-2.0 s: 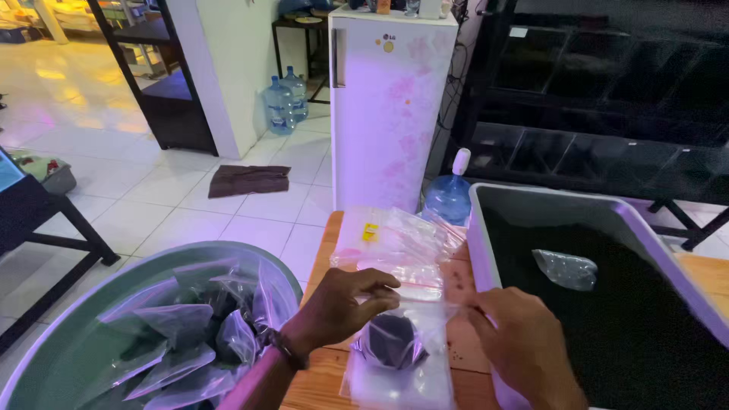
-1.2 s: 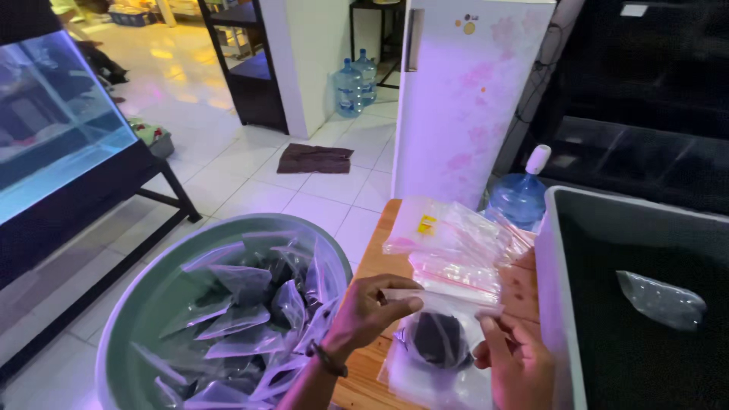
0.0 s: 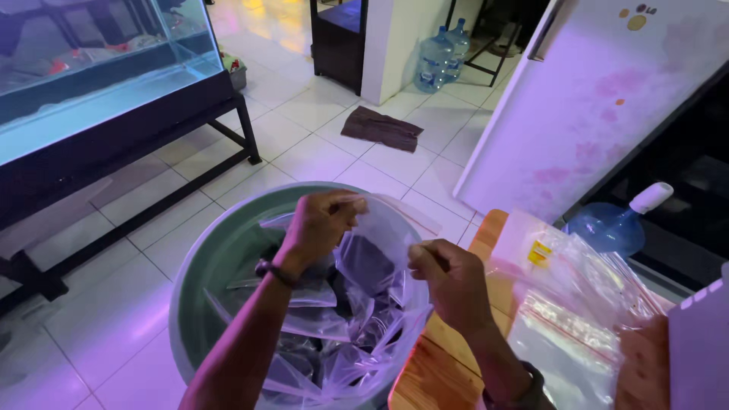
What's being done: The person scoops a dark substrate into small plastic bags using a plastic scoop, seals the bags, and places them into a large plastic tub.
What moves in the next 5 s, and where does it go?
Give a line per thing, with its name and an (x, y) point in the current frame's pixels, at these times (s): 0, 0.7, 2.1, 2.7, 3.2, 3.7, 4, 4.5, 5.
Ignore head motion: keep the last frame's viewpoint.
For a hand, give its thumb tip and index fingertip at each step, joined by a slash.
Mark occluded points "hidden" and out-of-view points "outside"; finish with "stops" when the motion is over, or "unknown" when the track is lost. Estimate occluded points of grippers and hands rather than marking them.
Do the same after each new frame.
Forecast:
clear zip bag with dark substrate: (374, 253) (375, 241) (390, 251) (382, 247) stops
clear zip bag with red seal strip: hidden hidden hidden (549, 385) (549, 385) (549, 385) (549, 385) (559, 397) (582, 403)
left hand: (362, 204)/(369, 199) (376, 212)/(380, 210) (394, 250)/(390, 235) outside unknown
right hand: (411, 249)/(406, 255) (398, 244)/(399, 257) (431, 264)/(438, 266) (549, 378)/(559, 373) outside outside (578, 383)/(619, 379) (628, 388)/(624, 378) outside

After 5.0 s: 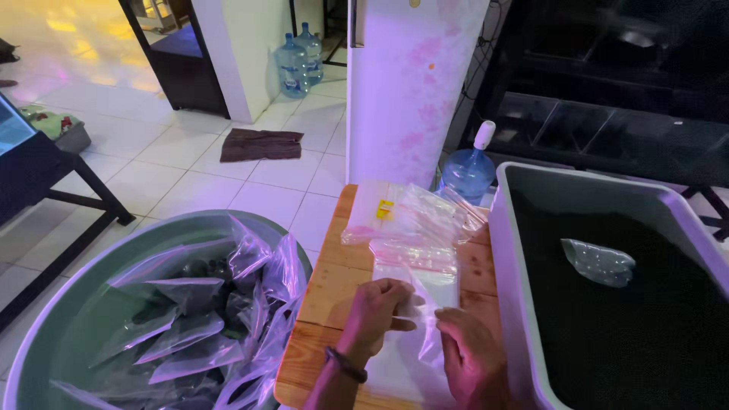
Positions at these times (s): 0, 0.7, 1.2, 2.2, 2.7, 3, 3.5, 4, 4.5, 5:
clear zip bag with red seal strip: (412, 313) (418, 306) (417, 307) (419, 316) (424, 313) (429, 329) (483, 285) (506, 290) (517, 273) (535, 277)
left hand: (409, 282)/(412, 297) (443, 323)/(441, 323) (446, 327)/(438, 309) (426, 315)/(431, 322) (426, 311)/(423, 318) (412, 307)/(407, 314) (462, 286)/(479, 276) (477, 277)/(494, 268) (485, 261)/(499, 257) (499, 258)/(488, 257)
right hand: (442, 329)/(438, 324) (442, 314)/(448, 308) (442, 326)/(440, 315) (420, 333)/(425, 337) (442, 312)/(437, 316) (456, 302)/(459, 296) (507, 281)/(492, 261) (523, 273)/(514, 256) (556, 271)/(550, 258) (623, 293)/(598, 250)

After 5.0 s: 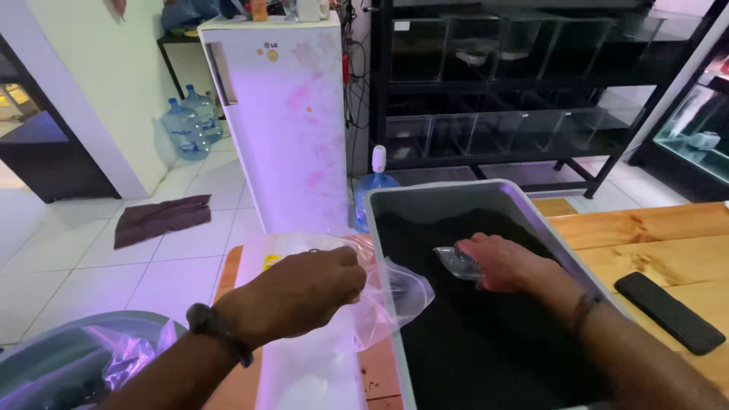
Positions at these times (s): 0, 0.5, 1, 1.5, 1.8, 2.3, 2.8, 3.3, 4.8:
clear zip bag with red seal strip: (390, 302) (381, 291) (383, 291) (394, 297) (400, 298) (393, 310) (364, 312) (358, 301) (377, 295)
clear plastic scoop: (461, 262) (448, 236) (412, 251) (452, 239) (476, 223) (427, 252) (405, 236) (457, 222) (469, 221)
left hand: (350, 295)/(340, 297) (347, 282)/(334, 286) (351, 285)/(341, 287) (369, 283)/(373, 281) (380, 279)/(383, 277) (386, 273)/(394, 272) (373, 272)/(366, 276) (350, 276)/(353, 271) (372, 273)/(372, 273)
right hand: (480, 286)/(456, 252) (455, 257)/(445, 225) (426, 276)/(414, 249) (456, 273)/(443, 234) (495, 257)/(468, 216) (441, 273)/(424, 245) (400, 261)/(395, 237) (470, 245)/(461, 213) (484, 234)/(467, 214)

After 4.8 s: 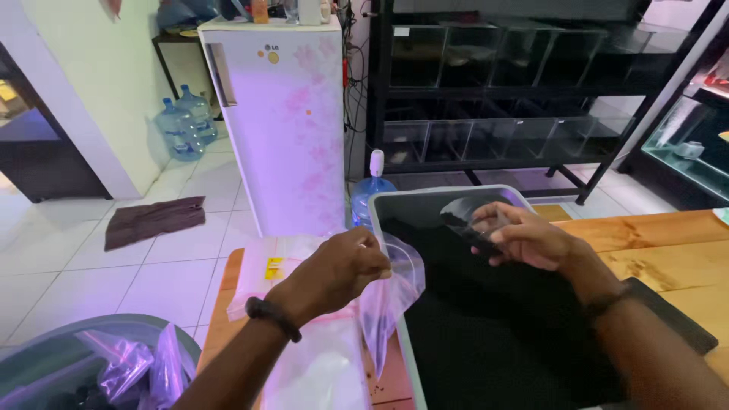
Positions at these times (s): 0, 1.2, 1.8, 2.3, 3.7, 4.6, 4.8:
clear zip bag with red seal strip: (387, 296) (383, 307) (383, 308) (380, 304) (373, 326) (365, 324) (363, 322)
clear plastic scoop: (475, 224) (414, 231) (449, 237) (401, 229) (414, 264) (456, 255) (459, 259)
left hand: (382, 274)/(383, 274) (377, 280)/(381, 277) (370, 303)/(366, 299) (371, 299)/(365, 301) (360, 308)/(365, 304) (345, 316)/(336, 318) (344, 320)/(338, 320)
right hand: (492, 237)/(473, 218) (422, 246)/(410, 215) (459, 256)/(462, 230) (408, 247)/(410, 227) (420, 286)/(415, 268) (466, 278)/(459, 245) (462, 283)/(464, 258)

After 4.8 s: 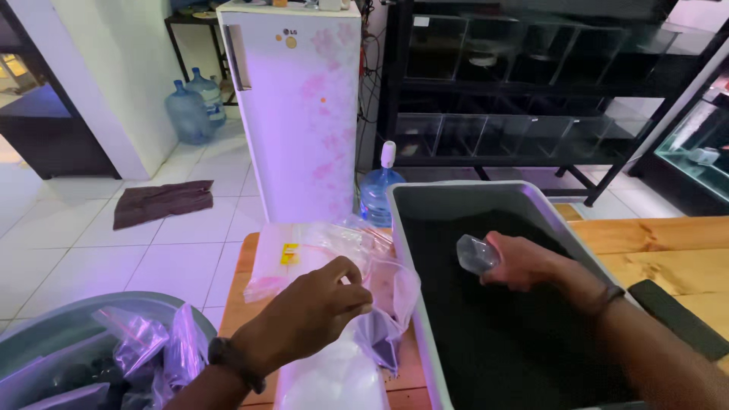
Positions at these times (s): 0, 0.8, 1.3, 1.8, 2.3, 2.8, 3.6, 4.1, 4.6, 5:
clear zip bag with red seal strip: (386, 312) (385, 313) (390, 315) (389, 316) (386, 317) (387, 314) (390, 307) (396, 311) (404, 310) (399, 317)
clear plastic scoop: (478, 254) (459, 226) (495, 218) (438, 255) (405, 259) (472, 246) (416, 219) (485, 211) (477, 229) (416, 277)
left hand: (367, 309)/(361, 309) (370, 306)/(365, 308) (376, 304)/(371, 308) (371, 304)/(378, 300) (372, 303)/(377, 302) (366, 314)/(362, 312) (366, 315)/(370, 315) (373, 309)/(371, 307) (386, 306)/(381, 310) (389, 304)/(386, 308)
right hand: (482, 278)/(484, 254) (460, 249)/(457, 226) (501, 247)/(493, 215) (445, 268)/(435, 255) (387, 274)/(397, 255) (480, 268)/(472, 230) (416, 242)/(413, 227) (479, 240)/(470, 206) (497, 260)/(474, 227) (439, 300)/(437, 270)

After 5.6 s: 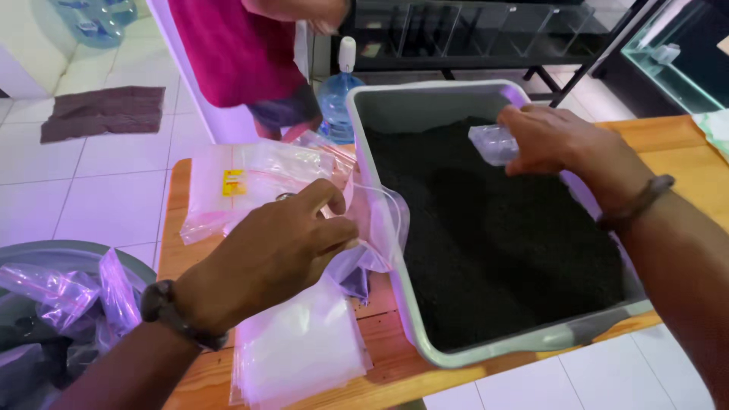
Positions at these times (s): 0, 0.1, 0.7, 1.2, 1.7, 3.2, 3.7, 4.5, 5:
clear plastic scoop: (496, 143) (494, 146) (432, 154) (432, 142) (450, 153) (415, 183) (458, 162) (424, 189) (391, 198)
left hand: (345, 244)/(342, 244) (345, 245)/(344, 244) (328, 244)/(342, 242) (345, 245)/(335, 251) (349, 244)/(338, 249) (343, 245)/(328, 251) (342, 246)/(327, 257) stops
right hand: (509, 172)/(503, 127) (507, 171)/(505, 136) (437, 182)/(441, 158) (438, 170)/(429, 145) (472, 188)/(442, 149) (423, 213)/(427, 190) (462, 192)/(449, 159) (438, 215)/(418, 191) (401, 238)/(403, 195)

